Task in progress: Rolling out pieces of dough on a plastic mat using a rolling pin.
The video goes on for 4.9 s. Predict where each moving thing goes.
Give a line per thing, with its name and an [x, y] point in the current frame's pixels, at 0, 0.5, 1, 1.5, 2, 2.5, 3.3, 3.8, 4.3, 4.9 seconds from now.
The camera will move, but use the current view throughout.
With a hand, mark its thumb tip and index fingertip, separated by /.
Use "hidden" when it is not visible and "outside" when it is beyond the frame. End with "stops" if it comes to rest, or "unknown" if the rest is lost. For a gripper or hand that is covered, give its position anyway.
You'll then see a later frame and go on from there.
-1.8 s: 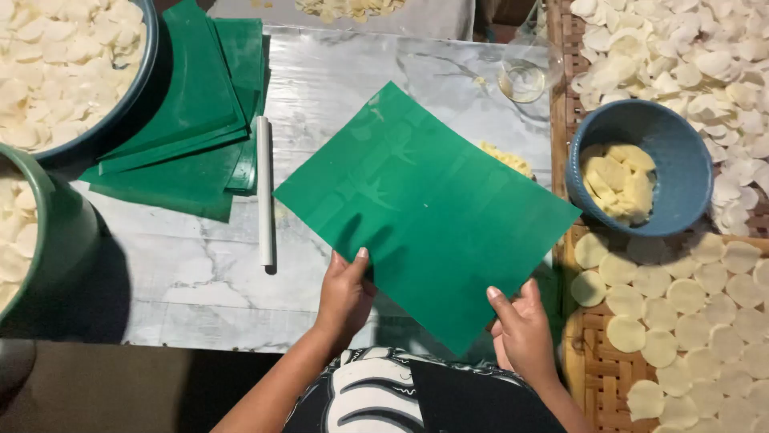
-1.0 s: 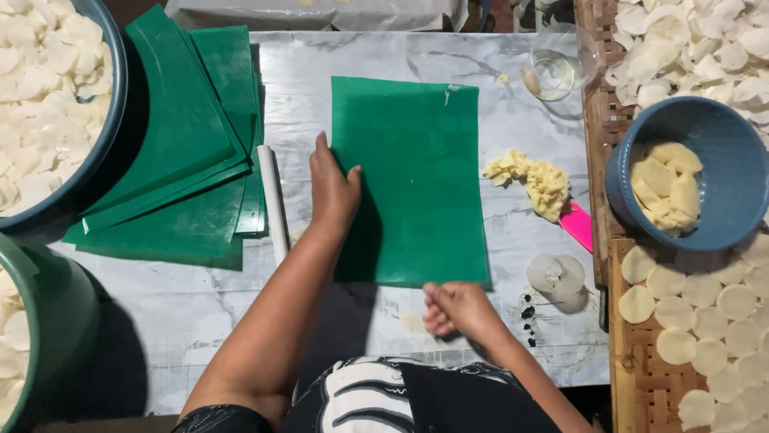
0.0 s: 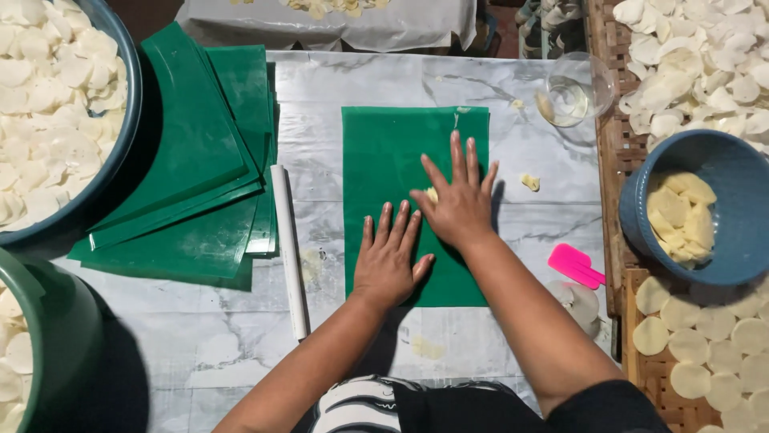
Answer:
large lump of yellow dough: [435, 195] [439, 214] [426, 198] [436, 202] [434, 209] [430, 207] [422, 204] stops
small scrap of yellow dough: [530, 182] [530, 182] [530, 182] [492, 187] [452, 194] hidden hidden hidden hidden hidden
white rolling pin: [290, 251] [290, 251] [290, 251] [290, 251] [290, 251] [290, 251] [290, 251] [298, 254] [426, 258] [424, 197]
pink plastic scraper: [574, 265] [574, 265] [574, 265] [574, 265] [574, 265] [574, 265] [592, 249] [587, 244] stops
left hand: [433, 257]/[419, 213] [420, 252]/[410, 212] [423, 253]/[409, 209] [408, 211]/[405, 186] [443, 179]/[437, 141] [463, 191]/[457, 169] [377, 294]/[357, 261] [298, 311]/[281, 289] [356, 278]/[377, 260] [398, 177]/[385, 155]
right hand: [412, 192]/[425, 159] [409, 234]/[423, 199] [421, 216]/[431, 179] [529, 172]/[539, 152] [454, 200]/[456, 196] [490, 247]/[486, 221] [557, 280]/[585, 253] [475, 311]/[468, 286] [481, 260]/[478, 243] [450, 182]/[462, 200]

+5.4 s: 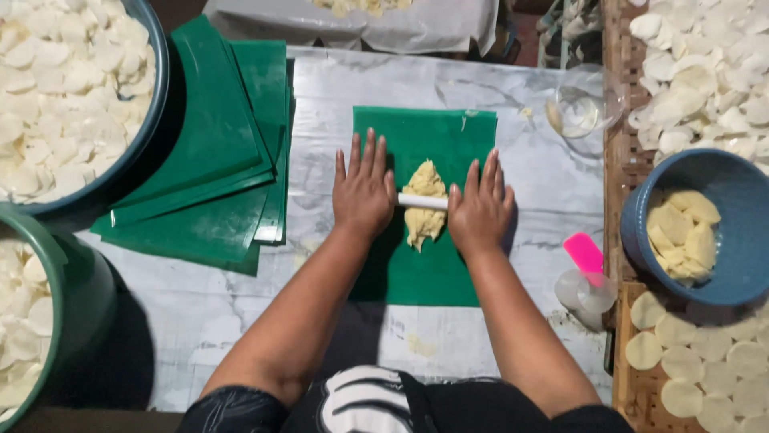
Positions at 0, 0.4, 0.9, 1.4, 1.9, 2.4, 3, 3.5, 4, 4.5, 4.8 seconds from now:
white rolling pin: [424, 202] [429, 201] [424, 214] [428, 202] [424, 203] [416, 221] [424, 221] [421, 213] [421, 223] [424, 243] [420, 228]
left hand: [392, 175]/[385, 139] [396, 168]/[383, 137] [393, 174]/[382, 140] [394, 171]/[391, 135] [390, 173]/[381, 136] [387, 229]/[379, 195] [397, 191]/[379, 157] [388, 186]/[376, 152] [389, 215]/[375, 186] [390, 236]/[378, 208] [385, 197]/[373, 166]
right hand: [453, 189]/[474, 163] [456, 187]/[470, 193] [451, 191]/[473, 163] [466, 192]/[474, 175] [452, 184]/[471, 159] [455, 241]/[460, 215] [459, 205]/[471, 221] [452, 194]/[467, 166] [441, 224]/[463, 191] [446, 257]/[466, 221] [441, 213]/[470, 183]

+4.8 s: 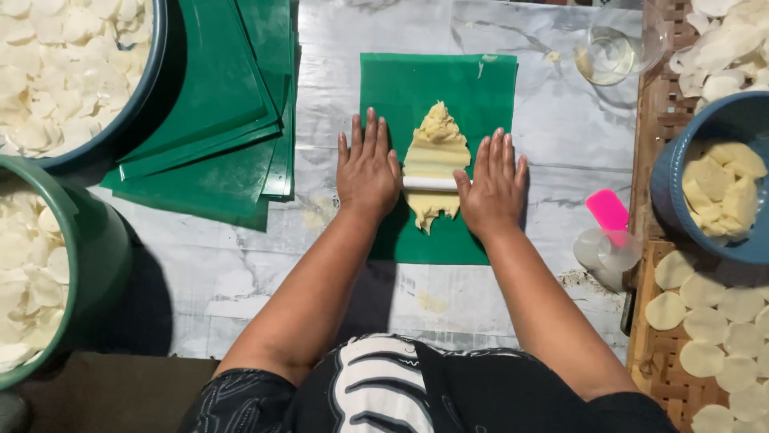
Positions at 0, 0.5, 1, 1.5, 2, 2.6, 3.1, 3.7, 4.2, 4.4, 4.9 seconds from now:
white rolling pin: [431, 184] [431, 195] [430, 175] [436, 154] [433, 198] [433, 169] [434, 190] [431, 209] [429, 196] [478, 152] [473, 184]
left hand: [395, 150]/[382, 118] [396, 186]/[383, 151] [401, 136]/[384, 101] [400, 119]/[388, 81] [393, 202]/[393, 175] [393, 130]/[377, 92] [385, 149]/[374, 104] [398, 186]/[391, 150] [415, 242]/[421, 227] [431, 225]/[429, 218] [371, 173]/[371, 151]
right hand: [454, 168]/[486, 136] [454, 200]/[479, 166] [450, 176]/[472, 170] [475, 135]/[494, 100] [476, 211]/[477, 194] [464, 140]/[480, 103] [475, 151]/[497, 121] [457, 200]/[480, 167] [462, 213]/[471, 197] [502, 191]/[516, 184] [508, 214]/[521, 203]

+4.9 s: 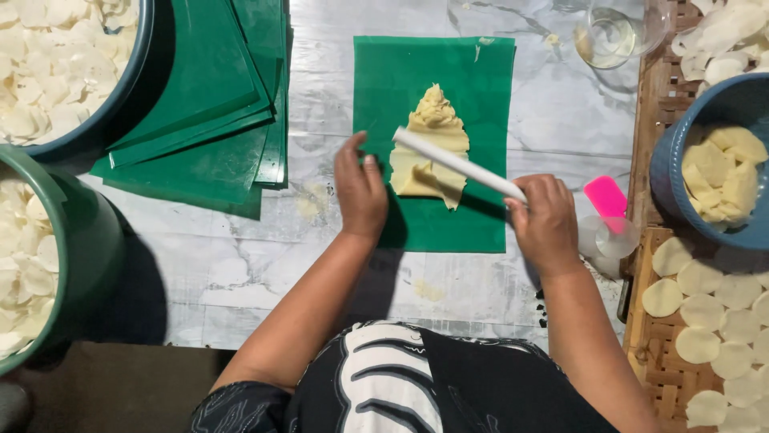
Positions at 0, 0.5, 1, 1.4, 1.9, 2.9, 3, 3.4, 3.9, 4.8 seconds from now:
white rolling pin: [469, 171] [436, 195] [432, 175] [435, 171] [436, 160] [431, 199] [432, 191] [432, 162] [428, 200] [440, 143]
left hand: [365, 159]/[365, 137] [377, 186]/[387, 160] [384, 169]/[386, 135] [398, 145]/[385, 113] [397, 130]/[381, 93] [384, 180]/[374, 140] [384, 159]/[373, 120] [381, 112]/[368, 70] [386, 197]/[375, 162] [401, 98]/[382, 64]
right hand: [504, 201]/[518, 189] [458, 205]/[457, 188] [464, 192]/[466, 164] [463, 152]/[482, 121] [467, 132]/[493, 98] [465, 184]/[479, 151] [468, 164]/[481, 127] [461, 111]/[485, 74] [459, 196]/[474, 161] [457, 103]/[481, 66]

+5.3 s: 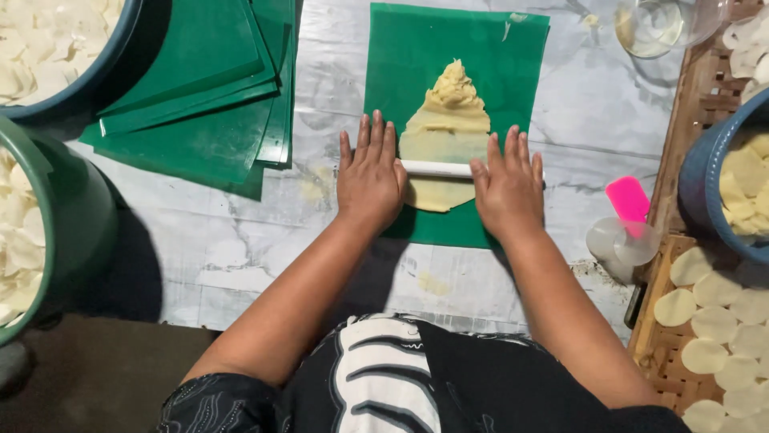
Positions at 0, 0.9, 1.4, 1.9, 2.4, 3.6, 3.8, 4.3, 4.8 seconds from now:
white rolling pin: [457, 171] [440, 220] [433, 216] [441, 163] [433, 204] [438, 205] [440, 204] [440, 184] [440, 165]
left hand: [398, 162]/[390, 123] [398, 218]/[390, 183] [395, 210]/[382, 172] [397, 100]/[384, 57] [396, 196]/[392, 158] [356, 162]/[356, 132] [405, 174]/[399, 138] [405, 143]/[392, 103] [405, 111]/[389, 66]
right hand: [475, 163]/[493, 136] [467, 230]/[481, 196] [459, 223]/[486, 188] [474, 114]/[499, 73] [460, 198]/[472, 161] [486, 227]/[493, 208] [458, 220]/[472, 192] [462, 169]/[487, 135] [464, 132]/[485, 89]

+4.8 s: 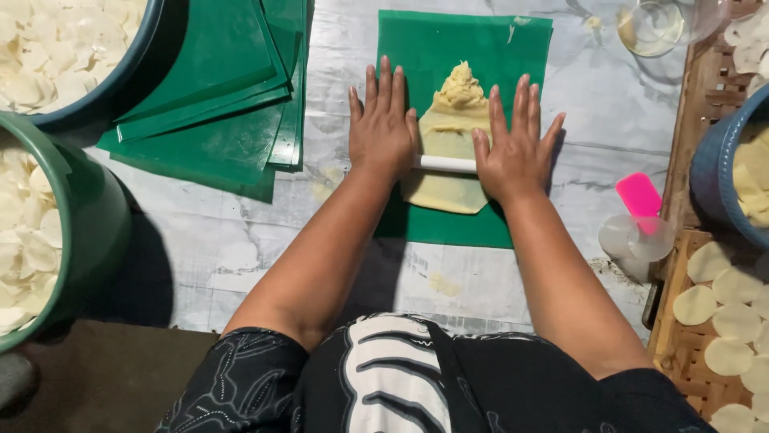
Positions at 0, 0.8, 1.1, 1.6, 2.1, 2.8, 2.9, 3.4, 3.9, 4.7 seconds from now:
white rolling pin: [451, 165] [447, 197] [444, 222] [446, 194] [448, 228] [461, 124] [460, 121] [457, 145] [455, 120] [459, 124]
left hand: [415, 112]/[399, 69] [403, 160]/[392, 119] [401, 207]/[394, 169] [398, 159]/[389, 118] [401, 224]/[401, 212] [419, 70]/[403, 28] [418, 58]/[398, 21] [417, 110]/[403, 70] [415, 104]/[406, 62] [414, 61]/[393, 16]
right hand: [474, 131]/[493, 89] [483, 173]/[498, 137] [484, 225]/[506, 189] [485, 167]/[494, 133] [491, 241]/[492, 219] [494, 71]/[517, 31] [495, 59]/[523, 17] [493, 159]/[494, 143] [497, 115]/[519, 81] [503, 65]/[532, 33]

